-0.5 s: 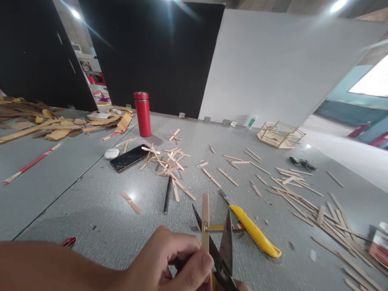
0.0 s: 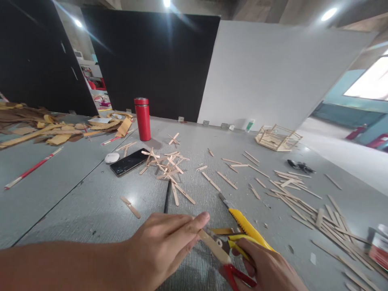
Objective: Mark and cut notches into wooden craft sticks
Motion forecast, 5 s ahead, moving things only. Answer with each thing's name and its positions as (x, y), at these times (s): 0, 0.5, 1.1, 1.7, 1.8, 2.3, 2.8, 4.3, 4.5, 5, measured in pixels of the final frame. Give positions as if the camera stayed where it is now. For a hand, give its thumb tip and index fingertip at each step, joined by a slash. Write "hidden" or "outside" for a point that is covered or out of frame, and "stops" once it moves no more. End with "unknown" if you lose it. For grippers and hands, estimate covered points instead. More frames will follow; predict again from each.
notched wooden craft stick: (209, 242) (213, 253) (197, 224) (199, 227) (200, 228) (202, 229) (200, 227) (201, 227) (200, 230) (208, 229)
left hand: (193, 236)/(209, 218) (191, 225)/(207, 211) (181, 215)/(197, 208) (184, 214)/(199, 208) (184, 216)/(199, 210) (188, 220)/(201, 213) (187, 220)/(198, 212) (186, 222)/(198, 213) (189, 225)/(199, 216) (191, 219)/(184, 236)

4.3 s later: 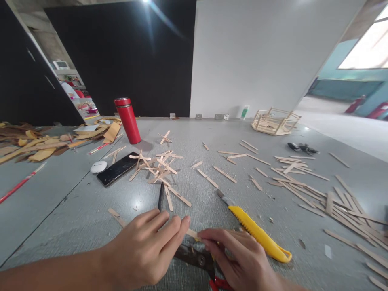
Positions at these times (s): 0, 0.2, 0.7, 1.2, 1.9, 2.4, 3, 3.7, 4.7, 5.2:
notched wooden craft stick: (194, 235) (194, 238) (202, 238) (201, 242) (204, 242) (202, 239) (189, 215) (179, 206) (174, 216) (173, 217)
slim yellow craft knife: (208, 236) (208, 236) (208, 236) (208, 236) (208, 236) (208, 236) (208, 236) (215, 199) (188, 222) (183, 222)
left hand: (173, 234)/(190, 219) (177, 237)/(191, 223) (181, 229)/(175, 250) (188, 238)/(179, 258) (191, 247)/(203, 246) (192, 240)/(199, 250) (183, 219)/(187, 223) (178, 206)/(179, 210) (176, 199)/(168, 220) (176, 201)/(166, 224)
right hand: (208, 242)/(200, 241) (207, 244)/(199, 247) (232, 228)/(220, 242) (221, 230)/(215, 235) (220, 231)/(214, 238) (217, 231)/(210, 236) (222, 209)/(218, 211) (220, 203)/(222, 208) (210, 239)/(190, 219) (211, 250)/(189, 223)

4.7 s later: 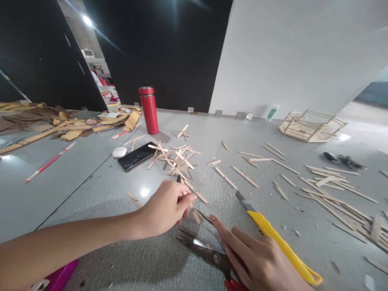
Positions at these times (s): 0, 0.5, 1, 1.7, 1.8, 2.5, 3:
notched wooden craft stick: (193, 211) (193, 213) (194, 211) (194, 213) (195, 214) (195, 210) (190, 203)
slim yellow craft knife: (209, 221) (205, 220) (205, 220) (202, 220) (203, 219) (210, 223) (202, 227)
left hand: (196, 195)/(187, 214) (196, 197)/(185, 218) (197, 197)/(184, 218) (197, 198)/(184, 219) (197, 199)/(182, 218) (195, 199)/(182, 217) (191, 191)/(179, 209)
right hand: (230, 241)/(209, 218) (233, 254)/(210, 221) (236, 259)/(210, 222) (231, 256)/(209, 223) (230, 253)/(208, 221) (222, 235)/(205, 215) (231, 267)/(208, 231)

